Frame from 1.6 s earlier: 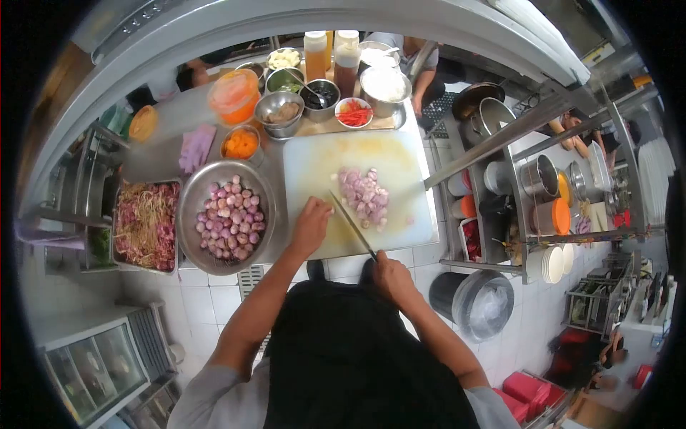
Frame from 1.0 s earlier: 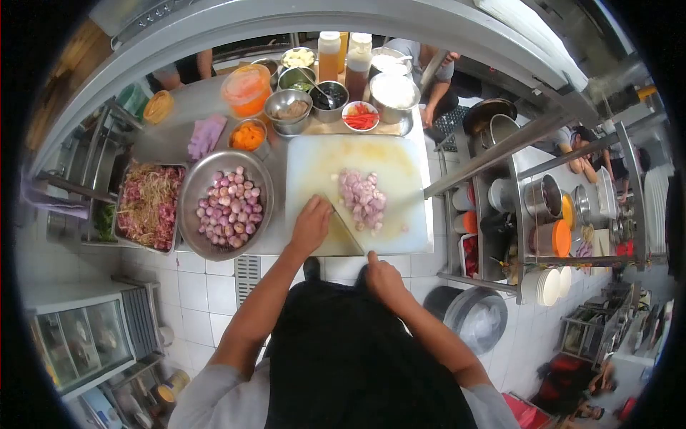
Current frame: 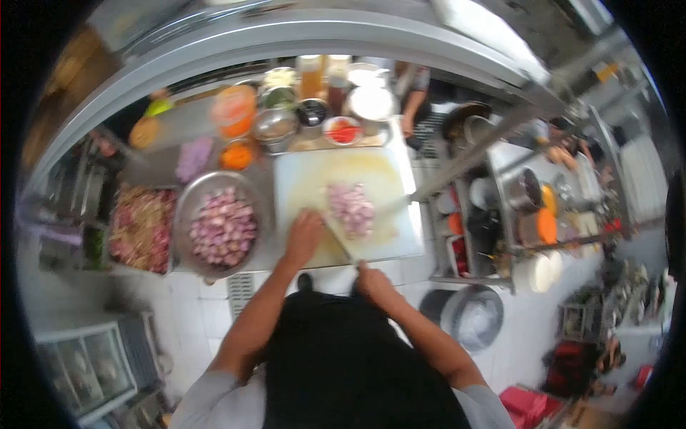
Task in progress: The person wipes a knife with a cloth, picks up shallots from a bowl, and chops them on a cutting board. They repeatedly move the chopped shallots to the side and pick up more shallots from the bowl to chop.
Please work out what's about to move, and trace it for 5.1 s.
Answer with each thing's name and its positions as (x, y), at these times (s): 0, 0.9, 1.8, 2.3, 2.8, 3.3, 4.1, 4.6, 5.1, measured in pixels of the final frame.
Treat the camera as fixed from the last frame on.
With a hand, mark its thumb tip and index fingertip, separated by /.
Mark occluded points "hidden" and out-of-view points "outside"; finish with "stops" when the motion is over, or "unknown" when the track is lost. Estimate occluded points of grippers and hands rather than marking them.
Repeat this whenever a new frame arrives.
kitchen knife: (340, 238) (345, 238) (345, 242) (344, 239) (352, 233) (352, 226) (348, 236) (339, 238) (338, 238)
left hand: (318, 225)/(318, 223) (320, 224)/(321, 222) (322, 223)/(323, 221) (322, 222)/(322, 220) (321, 224)/(323, 220) (220, 211)/(219, 203) (319, 221)/(318, 216) (315, 218)/(314, 215) (313, 220)/(314, 215)
right hand: (358, 275)/(362, 270) (368, 276)/(372, 269) (367, 277)/(370, 266) (371, 276)/(374, 269) (378, 273)/(383, 267) (379, 260)/(383, 257) (371, 274)/(376, 269) (364, 273)/(368, 268) (362, 272)/(365, 266)

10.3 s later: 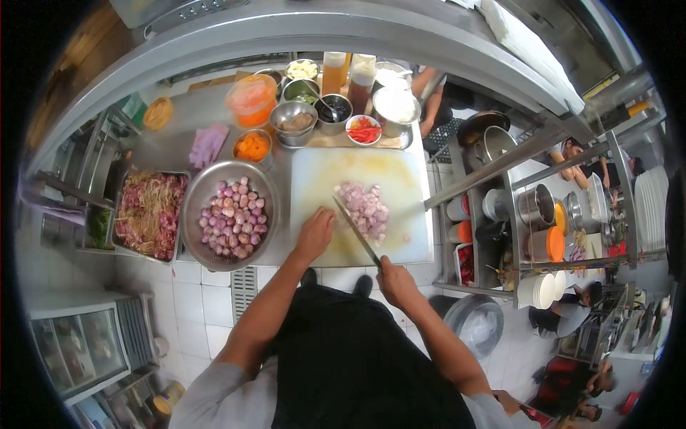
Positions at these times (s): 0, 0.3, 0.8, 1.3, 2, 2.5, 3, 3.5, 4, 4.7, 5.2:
peeled shallot: hidden hidden hidden hidden (285, 196) (328, 220) (329, 219) (330, 220) (336, 219) stops
left hand: (331, 218)/(332, 215) (332, 218)/(333, 214) (332, 218)/(333, 214) (274, 212)/(274, 199) (287, 203)/(283, 194) (328, 226)/(328, 221) (328, 223)/(330, 221) (327, 224)/(330, 222) (334, 221)/(335, 218) stops

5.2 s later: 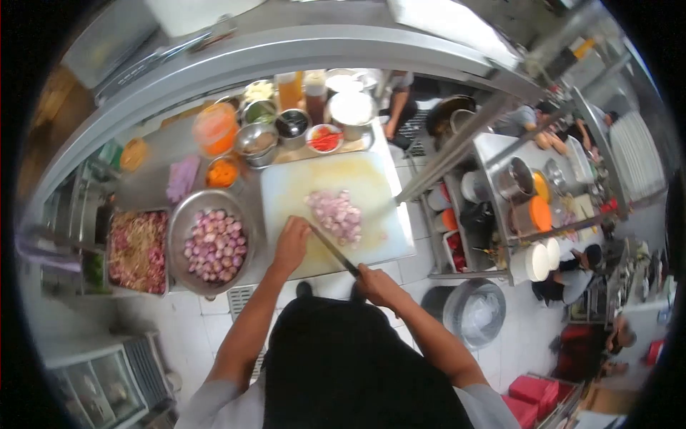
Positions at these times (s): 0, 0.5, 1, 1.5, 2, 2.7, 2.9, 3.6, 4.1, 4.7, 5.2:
kitchen knife: (333, 250) (332, 249) (331, 249) (331, 249) (331, 250) (325, 246) (328, 234) (323, 245) (328, 240) (328, 250) (324, 248)
peeled shallot: hidden hidden hidden hidden hidden hidden hidden (206, 220) (302, 229) stops
left hand: (306, 229)/(307, 226) (310, 233)/(309, 233) (307, 235)/(308, 232) (306, 234)/(307, 232) (307, 236)/(308, 233) (308, 236)/(309, 232) (307, 238)/(308, 230) (210, 220)/(209, 217) (305, 233)/(301, 228) stops

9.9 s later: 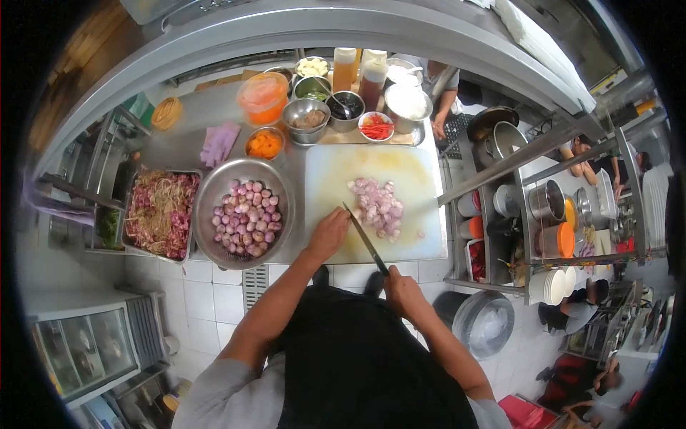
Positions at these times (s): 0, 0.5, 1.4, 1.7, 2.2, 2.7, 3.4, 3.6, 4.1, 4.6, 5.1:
kitchen knife: (367, 240) (363, 233) (368, 228) (371, 224) (371, 207) (371, 221) (367, 232) stops
pile of chopped shallots: (377, 206) (377, 206) (377, 206) (377, 206) (384, 202) (394, 200) stops
peeled shallot: hidden hidden hidden (328, 210) (343, 221) (353, 220) (351, 216) (346, 212) (345, 212) (344, 211) (348, 215)
left hand: (346, 222)/(347, 218) (345, 223)/(348, 218) (258, 188)/(258, 178) (327, 216)/(328, 206) (343, 224)/(342, 215) (352, 221)/(353, 218) (351, 220)/(347, 218) (342, 206)/(342, 205) (342, 213)/(344, 210) (341, 211)/(343, 207) (345, 217)/(344, 210)
right hand: (387, 282)/(391, 276) (380, 271)/(385, 266) (392, 262)/(395, 262) (395, 256)/(399, 253) (390, 241)/(392, 236) (390, 255)/(393, 250) (387, 270)/(392, 267) (384, 267)/(389, 264) (389, 270)/(393, 266) (383, 269)/(386, 264) (389, 266)/(393, 264)

